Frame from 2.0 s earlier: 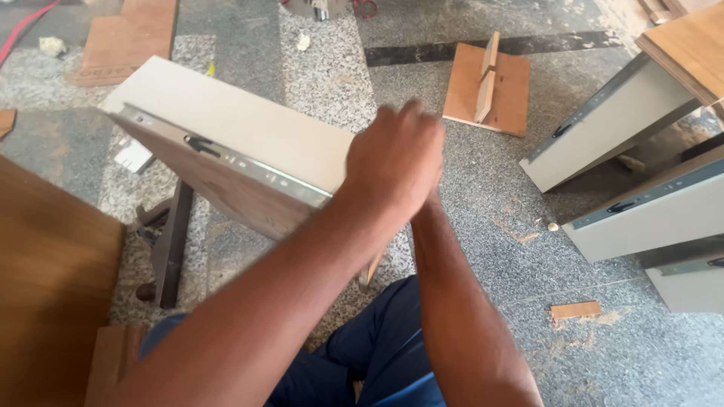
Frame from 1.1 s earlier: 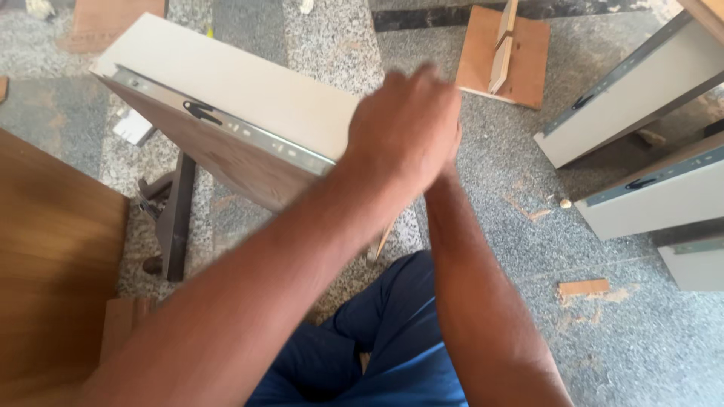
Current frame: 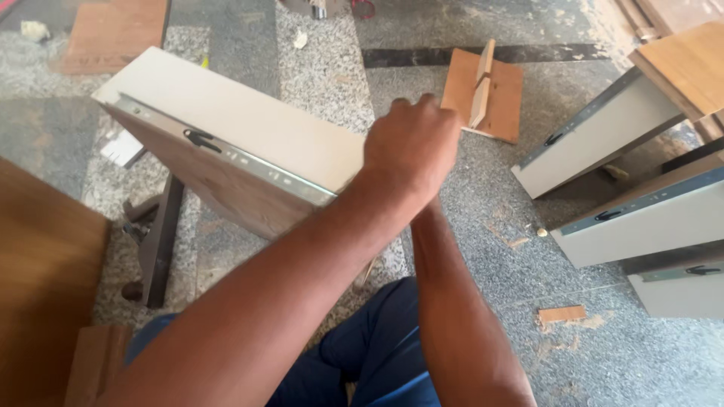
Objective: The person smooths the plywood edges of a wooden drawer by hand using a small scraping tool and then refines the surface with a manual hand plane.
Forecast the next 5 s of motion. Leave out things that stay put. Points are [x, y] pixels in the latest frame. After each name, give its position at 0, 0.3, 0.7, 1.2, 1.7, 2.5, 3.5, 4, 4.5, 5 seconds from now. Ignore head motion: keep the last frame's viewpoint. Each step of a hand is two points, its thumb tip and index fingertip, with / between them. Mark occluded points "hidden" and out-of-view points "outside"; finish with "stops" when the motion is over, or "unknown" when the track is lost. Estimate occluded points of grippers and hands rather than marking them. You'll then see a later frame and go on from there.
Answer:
white plywood drawer with metal slides: [258, 153] [250, 160] [257, 160] [262, 154] [256, 153] [258, 159] [249, 143] [243, 152] [256, 158] [257, 155]
small blue block plane: hidden [362, 237] [408, 155] [378, 219] [406, 175] hidden [400, 184] [385, 203] [376, 223] [355, 164]
left hand: [431, 148]/[427, 140] [377, 268]/[375, 248] [418, 162]/[406, 154] [378, 251]/[374, 233] [410, 195]/[421, 155] [435, 181]/[426, 157] [423, 184]/[423, 159] [399, 220]/[401, 184] [375, 261]/[367, 245] [367, 158]/[357, 152]
right hand: [404, 130]/[404, 140] [410, 140]/[404, 137] [398, 140]/[407, 131] [443, 134]/[415, 138] [406, 141]/[399, 149] [400, 130]/[390, 142] [411, 132]/[393, 136] [402, 131]/[390, 134] [429, 142]/[409, 148] [440, 134]/[422, 133]

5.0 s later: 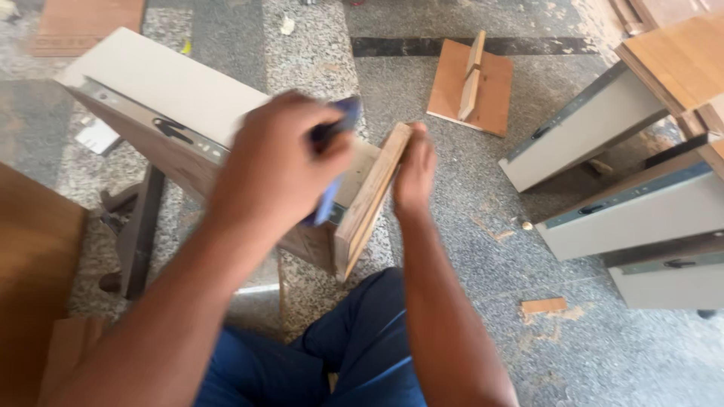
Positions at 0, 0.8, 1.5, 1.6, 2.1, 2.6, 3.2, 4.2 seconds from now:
white plywood drawer with metal slides: [235, 147] [221, 164] [237, 151] [240, 153] [238, 149] [238, 148] [240, 145] [355, 145]
small blue block plane: [331, 158] [251, 263] [352, 236] [363, 218] [358, 232] [355, 165] [220, 206] [314, 91]
left hand: [344, 153]/[334, 146] [268, 247]/[259, 222] [348, 269]/[348, 254] [357, 254]/[360, 229] [364, 253]/[365, 226] [363, 169]/[360, 156] [188, 176]/[217, 160] [311, 59]/[327, 67]
right hand: [423, 130]/[406, 128] [370, 246]/[354, 232] [416, 128]/[398, 139] [405, 138]/[399, 138] [412, 134]/[394, 134] [385, 133]/[392, 126] [432, 137]/[394, 147] [421, 234]/[403, 223]

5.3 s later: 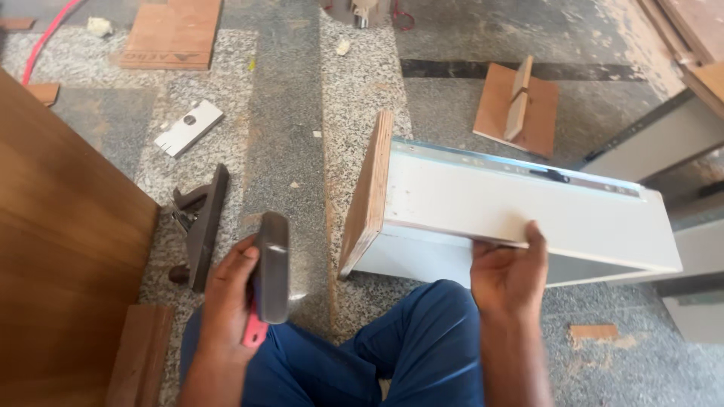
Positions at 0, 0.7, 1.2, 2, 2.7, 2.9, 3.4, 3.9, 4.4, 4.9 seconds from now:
white plywood drawer with metal slides: [498, 215] [524, 229] [522, 218] [524, 216] [530, 224] [531, 219] [535, 226] [529, 227] [527, 224] [530, 230]
small blue block plane: [269, 274] [371, 227] [379, 213] [379, 160] [385, 200] [383, 194] [379, 179] [375, 166] [379, 183] [386, 138]
left hand: [251, 249]/[269, 234] [382, 257]/[373, 219] [391, 246]/[377, 227] [383, 194]/[368, 180] [400, 222]/[397, 189] [416, 144]/[403, 133] [421, 145]/[406, 125] [393, 203]/[380, 177] [397, 210]/[388, 182] [406, 172]/[387, 140]
right hand: [536, 220]/[514, 202] [395, 227]/[410, 128] [390, 230]/[411, 131] [396, 229]/[411, 134] [394, 227]/[414, 136] [393, 227]/[409, 140] [393, 231]/[413, 143] [391, 231]/[413, 137] stops

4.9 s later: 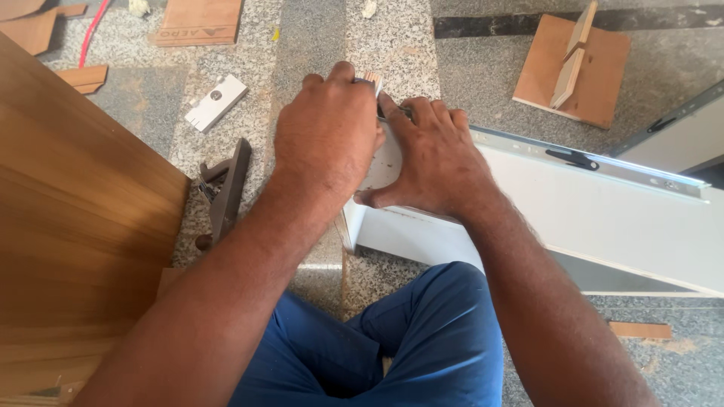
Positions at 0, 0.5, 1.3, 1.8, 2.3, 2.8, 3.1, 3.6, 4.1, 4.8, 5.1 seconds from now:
white plywood drawer with metal slides: [526, 209] [517, 208] [518, 212] [520, 207] [520, 211] [510, 213] [504, 209] [520, 210] [525, 212] [509, 211] [490, 206]
small blue block plane: [353, 104] hidden hidden [320, 163] [332, 134] [283, 124] [297, 191] [322, 165] [347, 119] [274, 191] [284, 296]
left hand: [378, 143]/[356, 107] [378, 140]/[364, 110] [362, 131]/[365, 104] [338, 200]/[328, 164] [367, 153]/[356, 122] [295, 119]/[282, 112] [306, 223]/[298, 204] [346, 196]/[338, 155] [359, 146]/[348, 117] [273, 171]/[266, 166] [289, 276]/[286, 266]
right hand: [366, 210]/[388, 101] [363, 208]/[385, 103] [360, 212]/[381, 104] [360, 213]/[380, 96] [355, 210]/[385, 98] [355, 211]/[384, 100] [354, 211]/[383, 100] [362, 214]/[384, 104] [362, 220]/[377, 102] [353, 181]/[384, 84] [394, 124]/[360, 68]

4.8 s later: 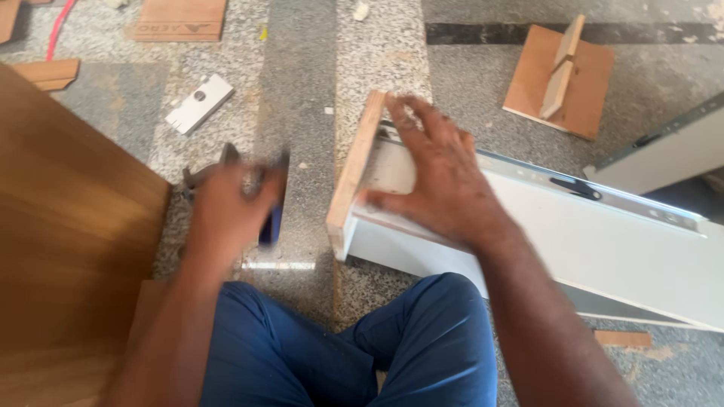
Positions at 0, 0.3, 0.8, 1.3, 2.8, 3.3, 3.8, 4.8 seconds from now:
white plywood drawer with metal slides: [520, 232] [502, 226] [502, 226] [502, 226] [470, 160] [475, 133] [480, 162] [448, 152]
small blue block plane: [274, 201] [280, 309] [284, 316] [282, 332] [284, 340] [284, 329] [300, 329] [311, 314]
left hand: [274, 180]/[265, 174] [287, 288]/[281, 277] [291, 300]/[286, 288] [285, 316]/[287, 307] [289, 322]/[291, 311] [287, 316]/[287, 306] [299, 318]/[297, 316] [310, 297]/[311, 298]
right hand: [363, 196]/[397, 99] [405, 139]/[373, 81] [370, 217]/[324, 176] [380, 222]/[325, 187] [411, 154]/[421, 62] [479, 50]/[497, 34] [427, 75]/[438, 63] [362, 180]/[376, 146]

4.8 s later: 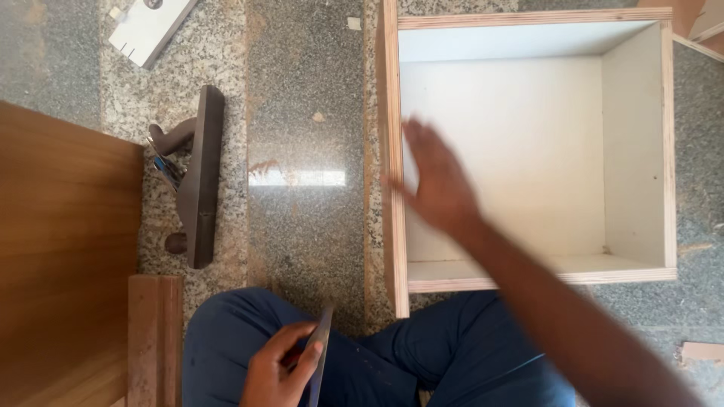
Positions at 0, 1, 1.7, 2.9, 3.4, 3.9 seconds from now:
white plywood drawer with metal slides: [526, 149] [510, 145] [512, 144] [512, 127] [513, 135] [514, 133]
small blue block plane: [318, 360] [379, 223] [353, 44] [375, 100] [364, 159] outside
left hand: [315, 341]/[316, 331] [394, 244]/[382, 216] [379, 67]/[365, 40] [388, 128]/[377, 100] [378, 180]/[366, 155] outside
right hand: [386, 178]/[410, 124] [412, 228]/[414, 219] [404, 223]/[408, 228] [388, 208]/[394, 230] [385, 208]/[395, 234] [386, 207]/[401, 229]

